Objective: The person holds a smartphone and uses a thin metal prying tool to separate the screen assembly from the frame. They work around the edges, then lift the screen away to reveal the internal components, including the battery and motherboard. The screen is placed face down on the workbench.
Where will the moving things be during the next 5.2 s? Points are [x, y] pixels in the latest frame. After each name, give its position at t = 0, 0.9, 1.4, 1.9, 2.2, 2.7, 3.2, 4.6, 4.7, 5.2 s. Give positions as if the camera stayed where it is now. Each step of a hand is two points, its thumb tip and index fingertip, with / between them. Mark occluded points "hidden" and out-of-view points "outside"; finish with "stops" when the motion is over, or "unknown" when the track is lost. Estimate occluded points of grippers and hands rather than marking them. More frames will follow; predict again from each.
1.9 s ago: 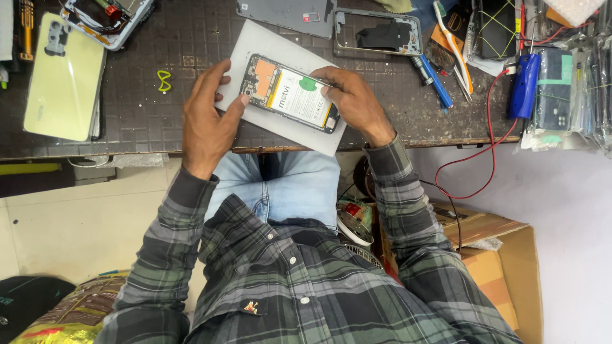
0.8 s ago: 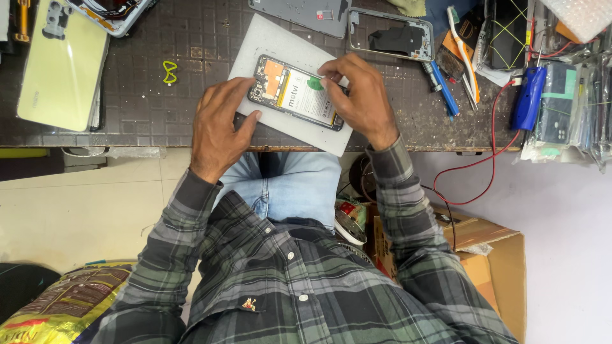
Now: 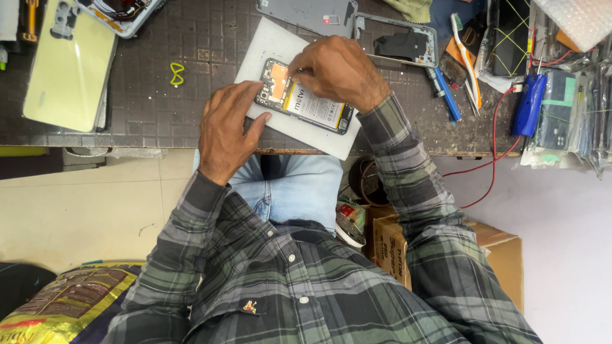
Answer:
left hand: [267, 114]/[259, 82] [269, 114]/[259, 83] [269, 115]/[260, 82] [269, 114]/[260, 83] [269, 116]/[259, 82] [270, 113]/[260, 81] [270, 115]/[259, 83] [270, 114]/[256, 78] [271, 114]/[255, 75] [258, 111]/[248, 70]
right hand: [299, 76]/[292, 68] [325, 80]/[325, 69] [326, 87]/[328, 78] [323, 92]/[327, 81] [324, 91]/[327, 79] [329, 98]/[329, 85] [325, 92]/[327, 82] [318, 134]/[337, 72] [314, 131]/[336, 77] [304, 141]/[335, 92]

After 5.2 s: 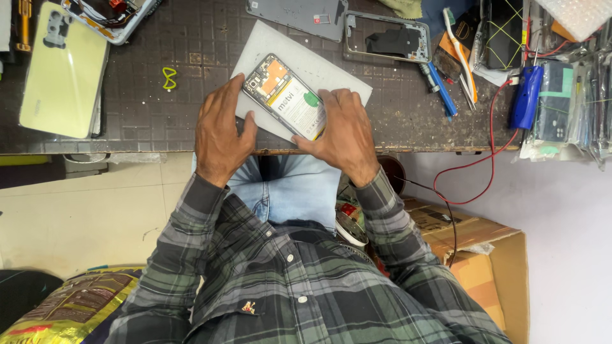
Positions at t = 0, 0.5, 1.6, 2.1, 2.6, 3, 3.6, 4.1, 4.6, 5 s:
opened smartphone body with white battery: [286, 99] [284, 103] [291, 95] stops
left hand: [249, 114]/[236, 74] [246, 111]/[235, 73] [256, 133]/[231, 91] [258, 129]/[231, 97] [259, 130]/[232, 100] [259, 130]/[232, 100] [259, 130]/[232, 100] [260, 129]/[232, 98] [260, 129]/[232, 98] [223, 113]/[195, 78]
right hand: [298, 142]/[326, 92] [293, 143]/[320, 94] [311, 133]/[311, 74] [315, 128]/[309, 81] [283, 99]/[278, 92] [278, 96]/[275, 92] [279, 92]/[275, 89] [284, 103]/[274, 96] [297, 112]/[277, 100] [308, 111]/[299, 104]

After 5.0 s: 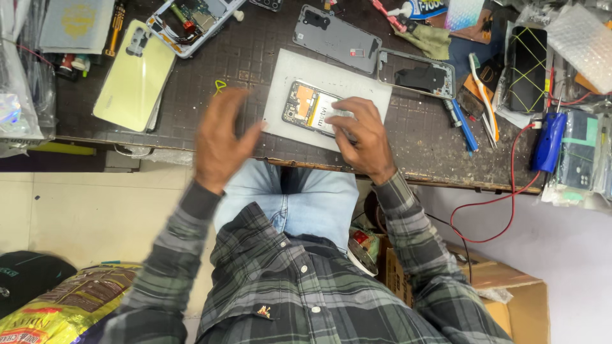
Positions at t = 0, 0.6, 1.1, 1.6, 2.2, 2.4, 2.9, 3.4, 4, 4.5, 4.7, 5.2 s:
white plastic packet with yellow print: [76, 21] [83, 4] [47, 3] [259, 75] [355, 110] [424, 75] [215, 26] hidden hidden hidden hidden hidden
phone screen with orange flex cable: hidden hidden hidden hidden [313, 147] [271, 133] [253, 165] [255, 156] [342, 145] [359, 129] stops
left hand: [261, 123]/[241, 90] [81, 40]/[61, 21] [31, 14]/[34, 3] [215, 91]/[221, 76] [284, 149]/[286, 131] [243, 149]/[238, 130] [224, 175]/[219, 157] [229, 171]/[225, 153] [293, 132]/[319, 140] [319, 128]/[319, 119] [316, 113]/[314, 104] [313, 113]/[309, 102]
right hand: [336, 128]/[329, 121] [349, 131]/[364, 98] [356, 129]/[379, 96] [341, 162]/[360, 77] [395, 97]/[395, 60] [472, 60]/[471, 39] outside [312, 40]/outside [330, 183]/[348, 104] [342, 164]/[355, 98] [349, 158]/[359, 96] [350, 153]/[360, 97]

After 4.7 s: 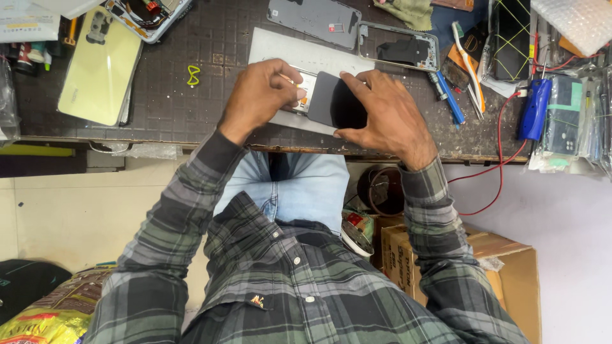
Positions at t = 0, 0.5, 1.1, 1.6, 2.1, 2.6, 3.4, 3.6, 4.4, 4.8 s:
left hand: [301, 91]/[299, 82] [298, 93]/[294, 81] [287, 80]/[290, 74] [283, 83]/[279, 71] [269, 109]/[265, 91] stops
right hand: [337, 138]/[345, 73] [339, 133]/[346, 74] [300, 106]/[303, 93] [298, 97]/[298, 89] [293, 102]/[290, 96] [295, 101]/[292, 93] [295, 103]/[292, 94] [296, 102]/[293, 94] [296, 105]/[291, 95] [298, 96]/[296, 80]

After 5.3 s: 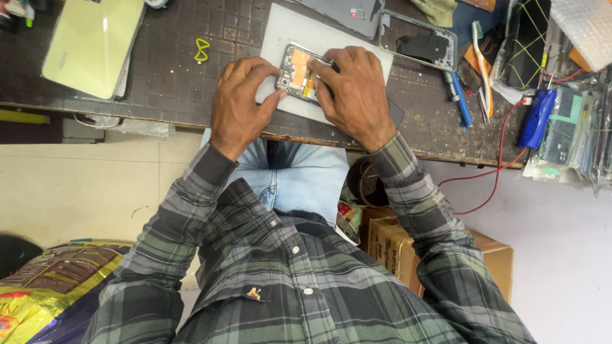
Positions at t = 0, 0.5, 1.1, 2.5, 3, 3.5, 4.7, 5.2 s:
phone screen with orange flex cable: [361, 97] [359, 97] [360, 99] [365, 87] stops
left hand: [284, 93]/[278, 73] [283, 94]/[277, 74] [282, 94]/[276, 73] [293, 99]/[302, 66] [301, 106]/[311, 43] [299, 104]/[311, 49] [318, 106]/[321, 61] [316, 103]/[321, 49]
right hand: [318, 83]/[315, 63] [319, 79]/[315, 63] [321, 79]/[320, 58] [354, 113]/[351, 56] [347, 113]/[359, 48] [349, 116]/[357, 53] [344, 117]/[365, 64] [346, 115]/[366, 70]

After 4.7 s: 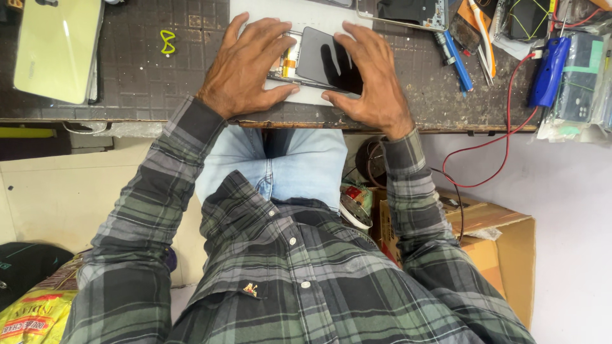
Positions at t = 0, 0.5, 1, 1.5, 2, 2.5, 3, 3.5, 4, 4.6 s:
left hand: [295, 90]/[291, 41] [294, 87]/[290, 27] [292, 90]/[292, 33] [293, 85]/[292, 39] [293, 87]/[292, 40] [293, 88]/[292, 45] [291, 87]/[290, 47] [293, 90]/[288, 41] stops
right hand: [326, 98]/[339, 38] [327, 96]/[342, 44] [328, 96]/[343, 44] [328, 97]/[343, 43] [327, 96]/[343, 43] [329, 97]/[342, 43] [331, 98]/[343, 37] [359, 89]/[396, 34] [292, 128]/[284, 73] [276, 127]/[282, 72]

